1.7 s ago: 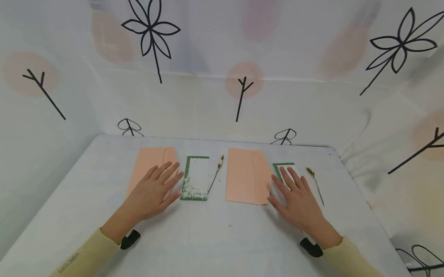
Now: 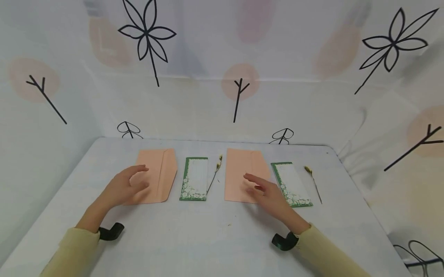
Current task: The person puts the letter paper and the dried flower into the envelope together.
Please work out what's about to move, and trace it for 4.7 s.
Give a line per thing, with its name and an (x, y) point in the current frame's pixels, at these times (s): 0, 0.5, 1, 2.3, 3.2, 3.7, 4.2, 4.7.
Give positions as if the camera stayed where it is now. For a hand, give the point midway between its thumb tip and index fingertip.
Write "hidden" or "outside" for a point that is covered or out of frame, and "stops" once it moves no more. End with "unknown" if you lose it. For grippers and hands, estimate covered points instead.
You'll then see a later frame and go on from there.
left hand: (153, 177) (160, 179) (165, 180) (168, 179) (167, 176) (167, 175) stops
right hand: (252, 183) (235, 183) (218, 181) (174, 171) (171, 182) unknown

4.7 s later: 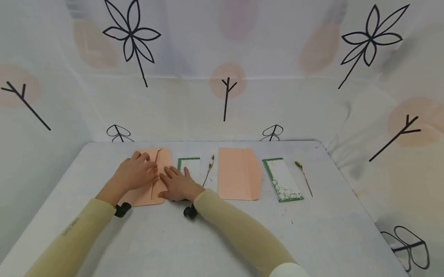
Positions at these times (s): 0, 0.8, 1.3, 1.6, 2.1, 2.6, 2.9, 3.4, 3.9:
green-bordered letter paper: (189, 171) (189, 171) (189, 171) (189, 171) (189, 171) (189, 171) (189, 171) (182, 178) (182, 178)

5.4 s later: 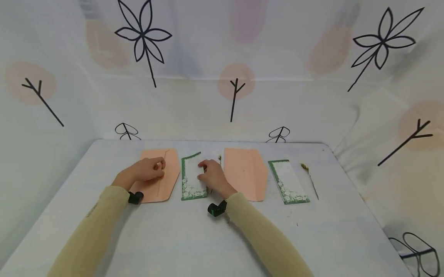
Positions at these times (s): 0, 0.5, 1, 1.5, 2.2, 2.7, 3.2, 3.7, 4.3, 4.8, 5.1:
green-bordered letter paper: (194, 177) (194, 176) (191, 170) (182, 167) (173, 173) (171, 174) (171, 174) (172, 175) (172, 176) (170, 177) (169, 178)
right hand: (204, 172) (207, 167) (205, 162) (194, 165) (185, 171) (183, 171) (182, 172) (182, 172) (183, 171) (180, 173) (176, 174)

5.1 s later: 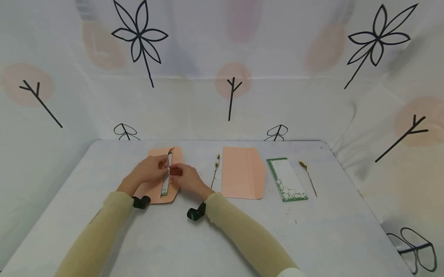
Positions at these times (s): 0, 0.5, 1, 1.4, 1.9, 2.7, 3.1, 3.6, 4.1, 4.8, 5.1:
dried flower stem: (215, 173) (215, 173) (215, 173) (215, 173) (215, 173) (215, 173) (215, 174) (213, 175) (208, 179) (206, 177) (205, 174)
right hand: (175, 174) (176, 170) (178, 173) (182, 175) (195, 170) (220, 173) (218, 176) (218, 179) (217, 178) (215, 178) (213, 176)

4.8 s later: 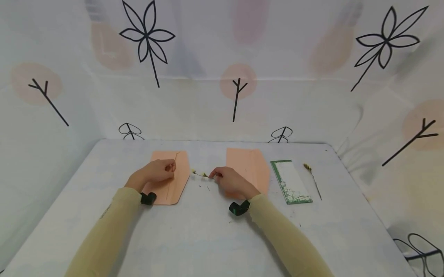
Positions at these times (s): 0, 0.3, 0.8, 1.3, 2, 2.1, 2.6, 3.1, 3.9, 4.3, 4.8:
dried flower stem: (211, 178) (210, 175) (208, 170) (197, 170) (180, 172) (177, 172) (173, 174) stops
right hand: (219, 179) (217, 177) (212, 171) (202, 170) (186, 172) (184, 171) (179, 173) stops

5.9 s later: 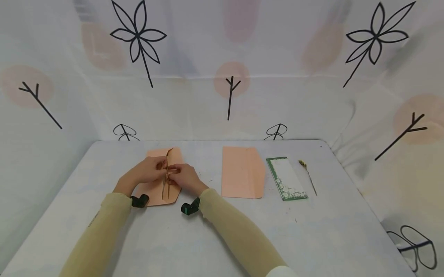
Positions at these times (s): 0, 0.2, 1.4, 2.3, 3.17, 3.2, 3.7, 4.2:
right hand: (174, 173) (173, 173) (168, 179) (168, 195) (168, 191) (168, 191) (172, 190) (173, 190)

